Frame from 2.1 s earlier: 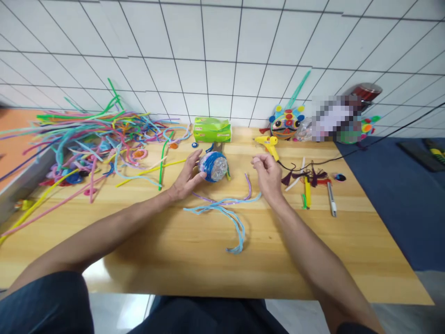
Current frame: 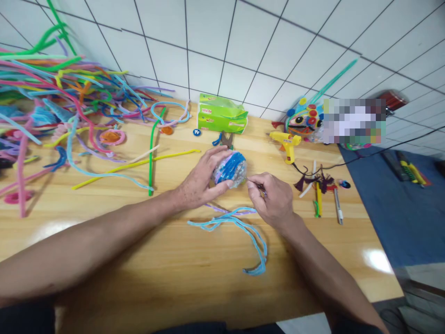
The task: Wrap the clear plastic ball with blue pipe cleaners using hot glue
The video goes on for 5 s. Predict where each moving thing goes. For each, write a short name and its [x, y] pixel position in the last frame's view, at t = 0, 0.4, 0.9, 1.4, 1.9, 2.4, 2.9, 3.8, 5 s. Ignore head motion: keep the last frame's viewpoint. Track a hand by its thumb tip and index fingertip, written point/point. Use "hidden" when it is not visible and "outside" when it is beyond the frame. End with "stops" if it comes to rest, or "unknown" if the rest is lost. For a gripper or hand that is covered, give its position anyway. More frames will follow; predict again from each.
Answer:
small metal scissors: [258, 185] [257, 185] [257, 183] [246, 178] [245, 178] [244, 179] [244, 178] [244, 178] [255, 173]
right hand: [250, 182]/[245, 181] [249, 182]/[244, 183] [246, 181]/[246, 183] [244, 179]/[246, 178] [245, 180]/[246, 178] [246, 181]/[246, 179] [246, 182]/[247, 179] [246, 181]/[248, 179] [254, 177]/[258, 176]

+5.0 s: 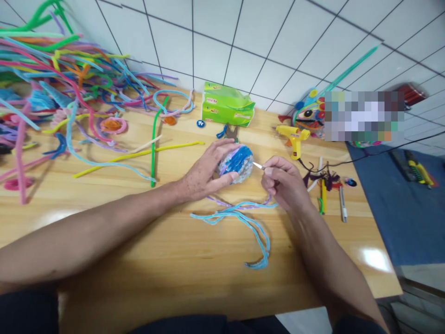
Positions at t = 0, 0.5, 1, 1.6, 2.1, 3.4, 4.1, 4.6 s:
small metal scissors: [261, 167] [256, 171] [257, 170] [256, 168] [260, 171] [260, 170] [271, 157] [267, 156]
right hand: [261, 171]/[264, 170] [254, 171]/[257, 172] [253, 172]/[256, 172] [255, 172]/[257, 172] [258, 172]/[256, 173] [257, 172]/[258, 171] [268, 160]/[266, 153] [267, 160]/[263, 155]

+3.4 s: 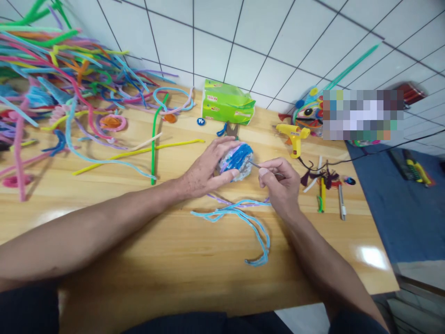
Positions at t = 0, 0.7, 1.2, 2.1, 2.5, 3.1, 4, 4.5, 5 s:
small metal scissors: [261, 168] [272, 156] [269, 155] [274, 164] [278, 171] stops
right hand: [257, 170]/[259, 169] [268, 158]/[266, 152] [267, 158]/[263, 154] [235, 177]/[250, 152] [234, 175]/[249, 151] [232, 179]/[249, 151] [251, 170]/[257, 150] [241, 174]/[251, 152] [235, 177]/[249, 150]

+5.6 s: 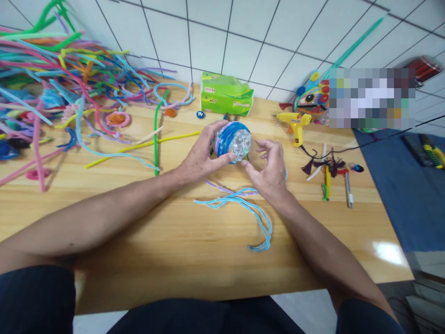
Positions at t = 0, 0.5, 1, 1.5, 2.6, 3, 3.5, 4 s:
left hand: [235, 160]/[229, 123] [227, 154]/[221, 116] [231, 158]/[225, 117] [236, 161]/[230, 124] [237, 162]/[236, 128] [237, 162]/[236, 127] [237, 163]/[235, 128] [238, 165]/[236, 128]
right hand: [243, 161]/[253, 144] [240, 163]/[243, 165] [232, 171]/[235, 172] [315, 127]/[320, 143] [273, 142]/[274, 145] [271, 147]/[267, 145] [267, 150]/[266, 150] [281, 154]/[278, 154]

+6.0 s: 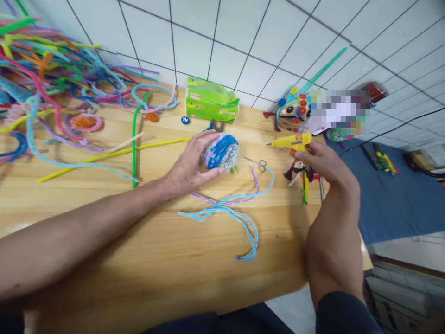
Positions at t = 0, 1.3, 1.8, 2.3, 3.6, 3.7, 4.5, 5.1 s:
yellow hot glue gun: [293, 143] hidden [278, 140] [279, 151] [266, 140] [272, 138] [278, 139] [283, 139]

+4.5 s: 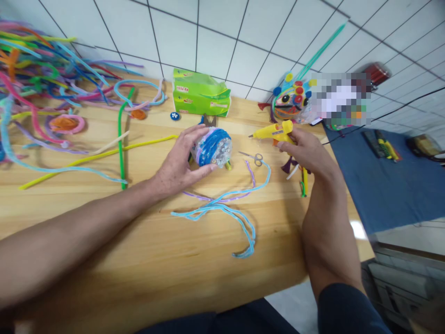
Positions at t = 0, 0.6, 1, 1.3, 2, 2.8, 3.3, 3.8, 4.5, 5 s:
yellow hot glue gun: [273, 131] [278, 131] [273, 125] [272, 125] [283, 120] [298, 114] [297, 125] [295, 128] stops

